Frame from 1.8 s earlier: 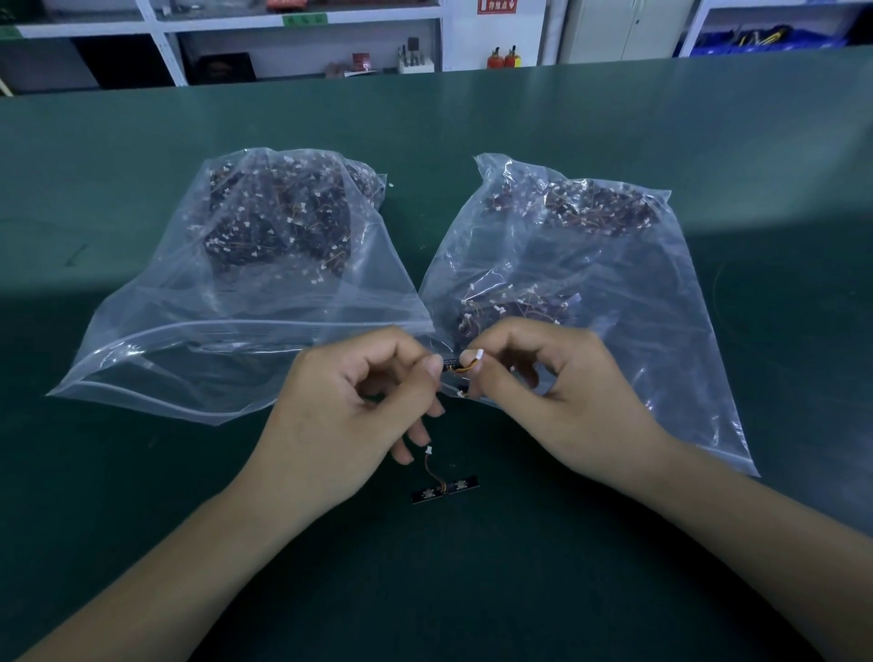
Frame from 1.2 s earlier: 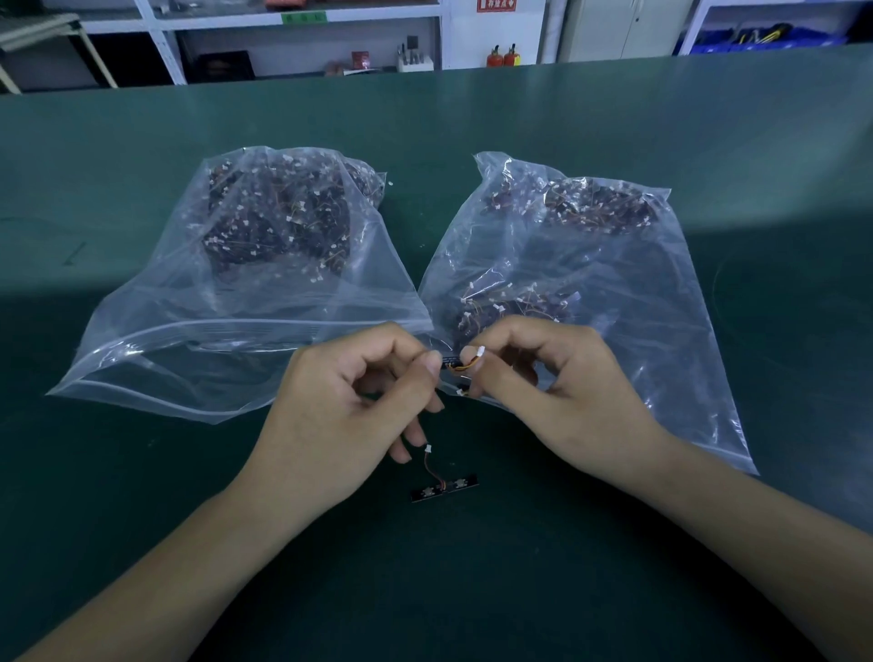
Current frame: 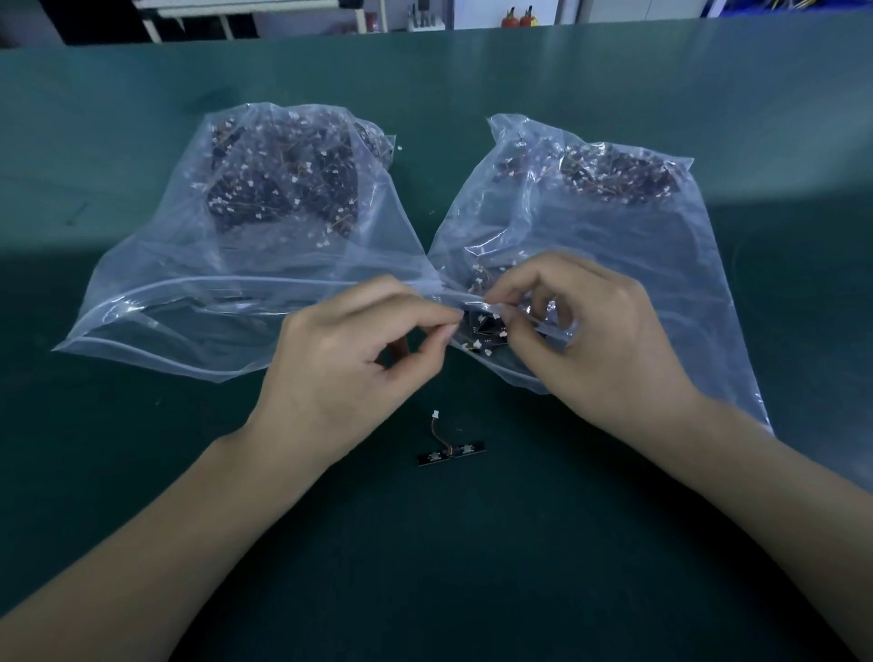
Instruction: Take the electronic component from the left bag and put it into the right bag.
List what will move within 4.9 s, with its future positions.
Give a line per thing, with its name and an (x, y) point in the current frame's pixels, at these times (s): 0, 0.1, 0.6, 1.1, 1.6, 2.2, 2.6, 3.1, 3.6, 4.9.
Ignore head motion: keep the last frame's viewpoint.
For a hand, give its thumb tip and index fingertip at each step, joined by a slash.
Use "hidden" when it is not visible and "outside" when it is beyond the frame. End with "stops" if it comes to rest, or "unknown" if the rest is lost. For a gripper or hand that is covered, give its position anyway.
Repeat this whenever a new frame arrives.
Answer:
small black circuit strip with wire and white plug: (450, 452) (450, 452) (450, 452) (450, 436) (466, 355) (441, 316) (457, 309) (460, 310) (460, 322) (474, 342)
left hand: (434, 317)/(443, 317) (433, 308)/(438, 310) (483, 341)/(457, 345) (480, 461)/(476, 442) (447, 336)/(441, 354) (444, 317)/(451, 295) (438, 308)/(428, 294) (435, 308)/(432, 329) (436, 320)/(431, 343) (442, 328)/(442, 329)
right hand: (512, 316)/(500, 308) (513, 315)/(500, 303) (508, 324)/(497, 312) (498, 344)/(483, 325) (510, 287)/(507, 333) (480, 322)/(468, 325) (480, 317)/(478, 326) (485, 311)/(479, 330) (478, 322)/(479, 341) (512, 330)/(493, 305)

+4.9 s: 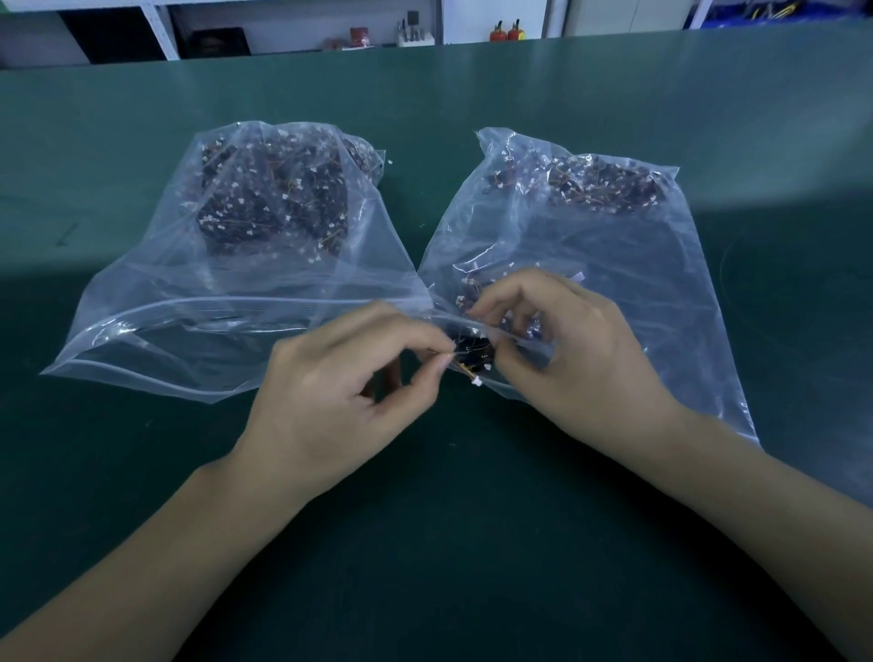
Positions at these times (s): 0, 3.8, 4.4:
left hand: (433, 345)/(433, 346) (450, 339)/(436, 311) (410, 334)/(408, 364)
right hand: (503, 344)/(483, 320) (488, 311)/(480, 326) (475, 328)/(470, 339)

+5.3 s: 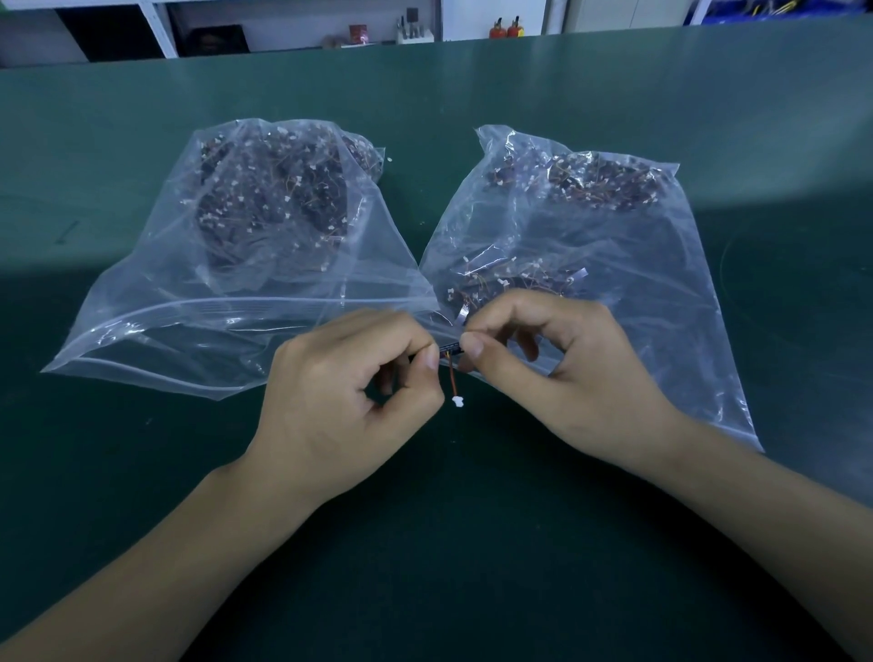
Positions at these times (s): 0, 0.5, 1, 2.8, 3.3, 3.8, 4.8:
small black circuit strip with wire and white plug: (450, 354) (444, 320) (467, 353) hidden hidden hidden hidden
left hand: (415, 340)/(409, 374) (414, 315)/(420, 323) (437, 347)/(448, 346) unknown
right hand: (468, 341)/(472, 358) (468, 332)/(466, 318) (512, 323)/(497, 305) (496, 355)/(474, 350) (498, 352)/(477, 345) (499, 352)/(478, 343) (461, 340)/(460, 368)

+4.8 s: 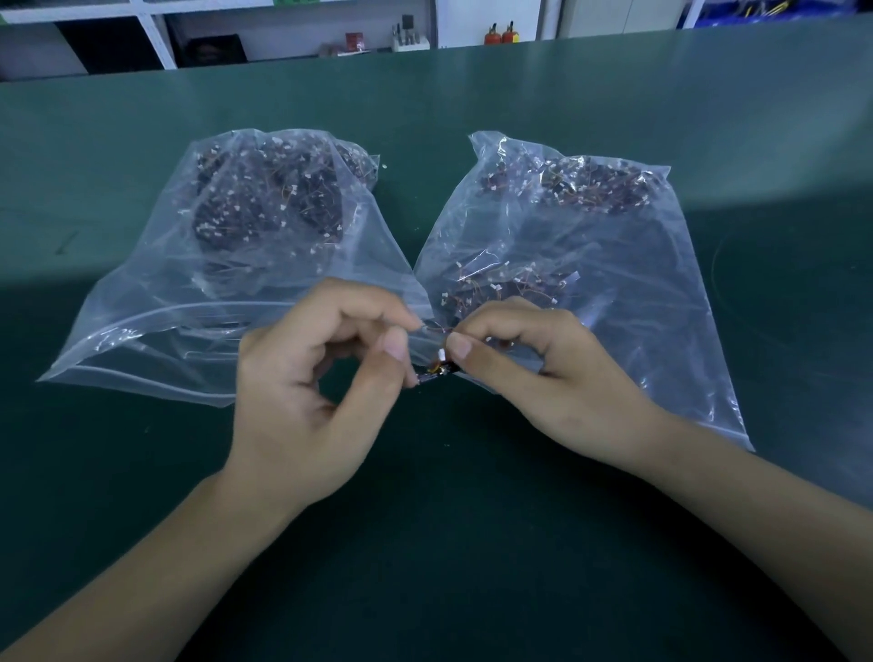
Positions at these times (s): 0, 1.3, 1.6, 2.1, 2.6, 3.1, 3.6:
small black circuit strip with wire and white plug: (436, 366) (440, 346) (439, 350) (439, 352) (430, 333) (466, 353) hidden
left hand: (391, 326)/(404, 321) (418, 335)/(402, 377) (418, 337)/(398, 381) (419, 341)/(398, 381) (411, 322)/(418, 321) (417, 341)/(445, 345) (426, 361)/(458, 336)
right hand: (453, 345)/(452, 372) (456, 344)/(457, 357) (455, 347)/(455, 360) (453, 349)/(453, 360) (473, 367)/(456, 334) (500, 323)/(477, 304) (487, 332)/(468, 324)

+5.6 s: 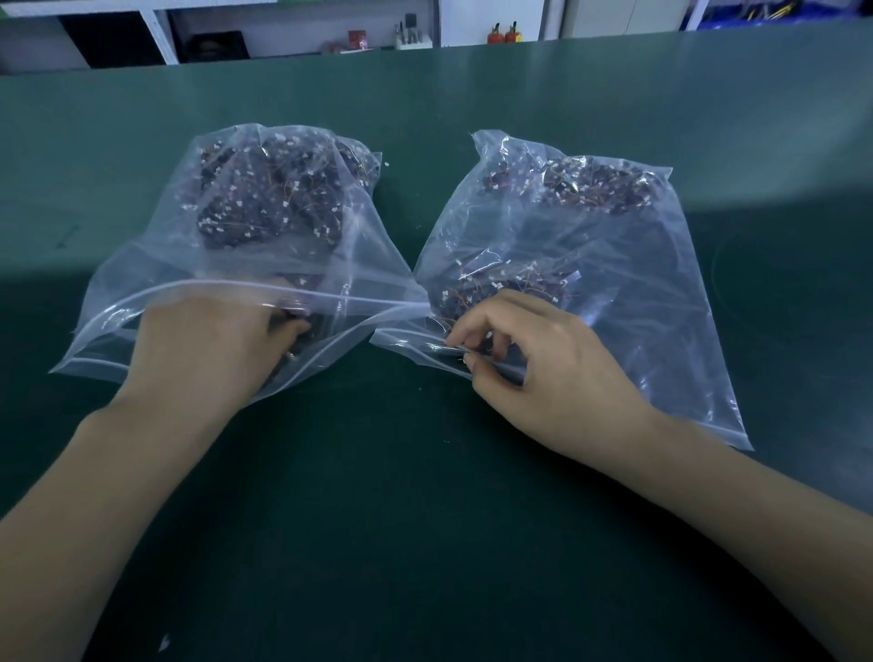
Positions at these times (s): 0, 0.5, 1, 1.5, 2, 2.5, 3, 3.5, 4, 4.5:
small black circuit strip with wire and white plug: hidden hidden hidden (370, 317) (434, 337) (440, 332) (409, 342) (411, 338) (423, 348) (434, 363)
small black circuit strip with wire and white plug: hidden hidden hidden hidden (436, 380) (440, 366) (423, 384) (423, 400) (423, 415) (423, 415)
right hand: (478, 359)/(459, 346) (478, 359)/(459, 344) (477, 357)/(460, 343) (461, 358)/(456, 328) (457, 336)/(454, 343) (449, 368)/(449, 339) (437, 394)/(442, 384) (445, 389)/(442, 389) (451, 352)/(449, 358) (451, 355)/(455, 376)

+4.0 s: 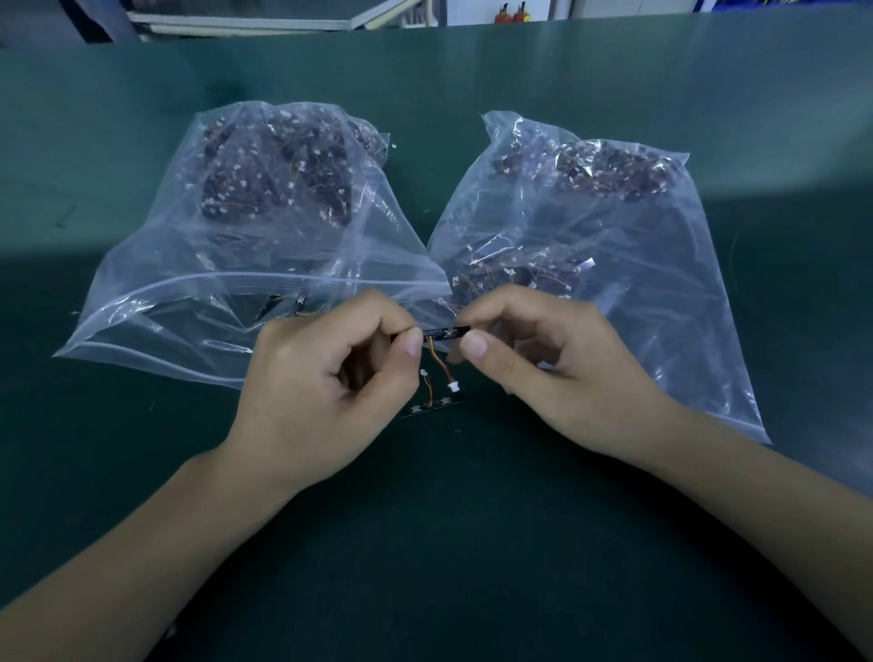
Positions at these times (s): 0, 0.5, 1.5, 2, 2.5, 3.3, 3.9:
small black circuit strip with wire and white plug: (436, 334) (447, 350) (437, 311) (462, 327) (485, 341) hidden hidden
left hand: (403, 324)/(397, 355) (423, 341)/(412, 370) (401, 314)/(412, 321) unknown
right hand: (465, 338)/(462, 344) (465, 341)/(468, 364) (457, 373)/(464, 311) (507, 324)/(487, 298) (507, 317)/(491, 297) (489, 344)/(482, 312) (482, 352)/(479, 309)

